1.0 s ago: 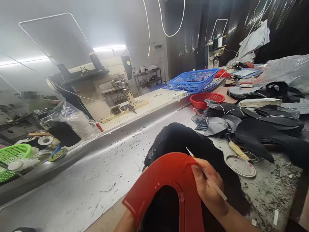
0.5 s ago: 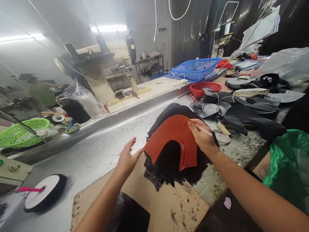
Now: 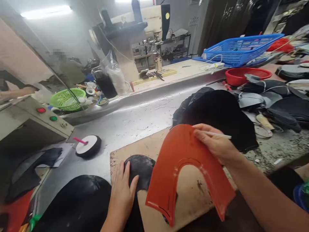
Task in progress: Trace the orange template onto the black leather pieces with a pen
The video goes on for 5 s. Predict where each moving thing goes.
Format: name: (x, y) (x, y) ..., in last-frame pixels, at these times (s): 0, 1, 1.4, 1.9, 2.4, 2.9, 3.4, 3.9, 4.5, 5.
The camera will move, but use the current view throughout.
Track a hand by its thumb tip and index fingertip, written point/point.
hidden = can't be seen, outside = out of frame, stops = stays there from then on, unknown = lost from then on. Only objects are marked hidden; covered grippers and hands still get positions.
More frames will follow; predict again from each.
orange U-shaped template: (186, 151) (137, 182) (136, 181) (137, 180) (137, 182) (136, 182) (137, 183) (138, 181) (138, 179) (154, 183)
thin white pen: (215, 135) (152, 169) (151, 168) (151, 167) (152, 168) (138, 197) (146, 165) (148, 164) (153, 172) (173, 161)
black leather piece: (140, 169) (135, 160) (135, 160) (135, 160) (135, 160) (135, 160) (135, 160) (135, 160) (135, 160) (128, 181)
left hand: (135, 176)/(129, 163) (127, 201)/(125, 182) (125, 202)/(124, 183) (126, 202)/(126, 183) (126, 200)/(127, 184) (127, 202)/(128, 185) (128, 201)/(128, 186) (128, 199)/(128, 183) (129, 194)/(130, 180) (120, 173)/(119, 166)
right hand: (186, 134)/(184, 133) (151, 189)/(147, 179) (150, 186)/(145, 177) (150, 184)/(146, 177) (150, 186)/(147, 177) (131, 201)/(127, 203) (149, 180)/(143, 172) (148, 177)/(143, 169) (147, 176)/(143, 169) (162, 167)/(164, 164)

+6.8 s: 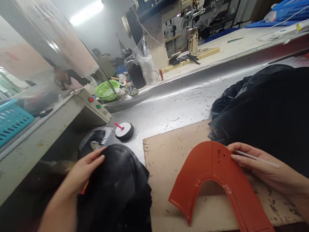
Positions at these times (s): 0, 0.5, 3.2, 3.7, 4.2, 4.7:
orange U-shaped template: (212, 168) (211, 167) (283, 196) (266, 179) (187, 156) (183, 156)
thin white pen: (255, 158) (254, 161) (295, 156) outside (221, 161) (212, 155)
black leather piece: (118, 169) (125, 179) hidden hidden hidden hidden
black leather piece: hidden hidden (155, 174) (183, 157) (189, 202) (189, 202)
left hand: (106, 156)/(107, 150) (112, 166)/(111, 162) (117, 166)/(111, 142) (169, 154)/(164, 142) (172, 185)/(169, 166) (177, 189)/(175, 170)
right hand: (230, 153)/(228, 153) (228, 159)/(224, 153) (274, 153)/(255, 153) (277, 153)/(265, 150) (210, 158)/(203, 147) (214, 170)/(205, 161)

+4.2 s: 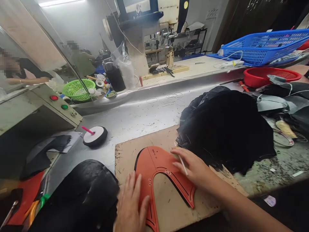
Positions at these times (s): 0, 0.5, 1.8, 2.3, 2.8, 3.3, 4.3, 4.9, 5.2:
orange U-shaped template: (155, 162) (152, 163) (151, 164) (151, 163) (149, 163) (149, 163) (151, 161) (152, 165) (152, 165)
thin white pen: (183, 165) (177, 160) (175, 161) (187, 174) (157, 176) (162, 172) (172, 166) (157, 224) (164, 228)
left hand: (140, 194)/(137, 175) (145, 198)/(143, 178) unknown
right hand: (174, 163)/(170, 153) (177, 174)/(171, 166) (178, 175)/(170, 167) (176, 171)/(165, 159) (151, 178)/(150, 183) (149, 184)/(147, 188) (166, 167)/(165, 172) (142, 231)/outside (154, 230)/outside

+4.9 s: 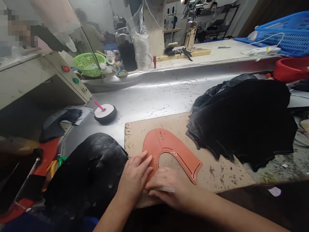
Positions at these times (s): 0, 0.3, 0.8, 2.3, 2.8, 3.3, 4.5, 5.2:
orange U-shaped template: (160, 142) (161, 142) (162, 140) hidden hidden (211, 128) (163, 146) (163, 146)
thin white pen: (163, 189) (169, 192) (207, 169) hidden hidden (272, 129) (183, 144) (196, 171)
black leather piece: hidden hidden (104, 150) (93, 164) (88, 162) (155, 153) hidden hidden
left hand: (150, 165)/(152, 156) (150, 166)/(152, 156) (151, 164)/(153, 153) (82, 145)/(83, 143) (73, 142)/(70, 143) (153, 132)/(149, 132) (150, 168)/(153, 151) (152, 166)/(155, 153)
right hand: (149, 192)/(146, 193) (160, 193)/(158, 197) (200, 171)/(197, 178) unknown

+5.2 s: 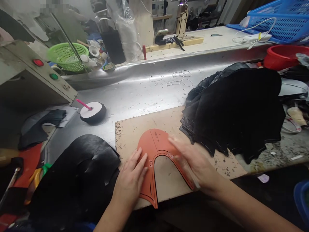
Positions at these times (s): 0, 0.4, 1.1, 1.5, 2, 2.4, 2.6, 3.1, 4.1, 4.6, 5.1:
orange U-shaped template: (155, 146) (155, 146) (154, 146) (155, 145) (156, 145) (156, 144) (155, 142) (158, 142) hidden hidden (182, 139)
thin white pen: (190, 171) (161, 177) (162, 178) (159, 164) (183, 146) (183, 148) (179, 148) (204, 173) hidden hidden (222, 126)
black leather piece: (84, 161) (84, 161) (84, 161) (84, 161) (84, 161) (84, 161) (84, 161) (84, 161) (84, 161) (82, 166) (137, 162)
left hand: (144, 167)/(148, 153) (145, 168)/(148, 155) (143, 168)/(147, 155) (143, 168)/(147, 155) (142, 166)/(147, 153) (142, 165)/(147, 152) (143, 166)/(147, 151) (142, 164)/(147, 150) (115, 167)/(121, 154) (60, 147)/(63, 146) (144, 130)/(145, 130)
right hand: (174, 158)/(165, 145) (154, 182)/(152, 187) (155, 181)/(152, 187) (153, 165)/(151, 168) (170, 150)/(167, 156) (175, 149)/(173, 155) (171, 149)/(168, 151) (197, 175)/(194, 182) unknown

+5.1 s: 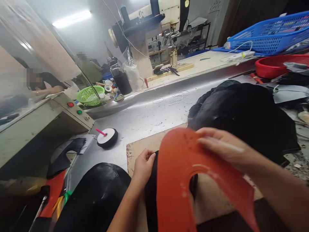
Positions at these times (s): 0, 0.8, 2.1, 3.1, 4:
orange U-shaped template: (188, 158) (162, 163) stops
thin white pen: (222, 144) (182, 164) (166, 179) (189, 162) (175, 220)
left hand: (154, 151)/(155, 151) (155, 180)/(154, 163) (155, 180)/(155, 166) (156, 178)/(155, 163) (156, 178)/(155, 164)
right hand: (192, 143)/(190, 144) (176, 159)/(170, 157) (160, 181)/(162, 185) (179, 165)/(179, 169) (165, 227)/(166, 225)

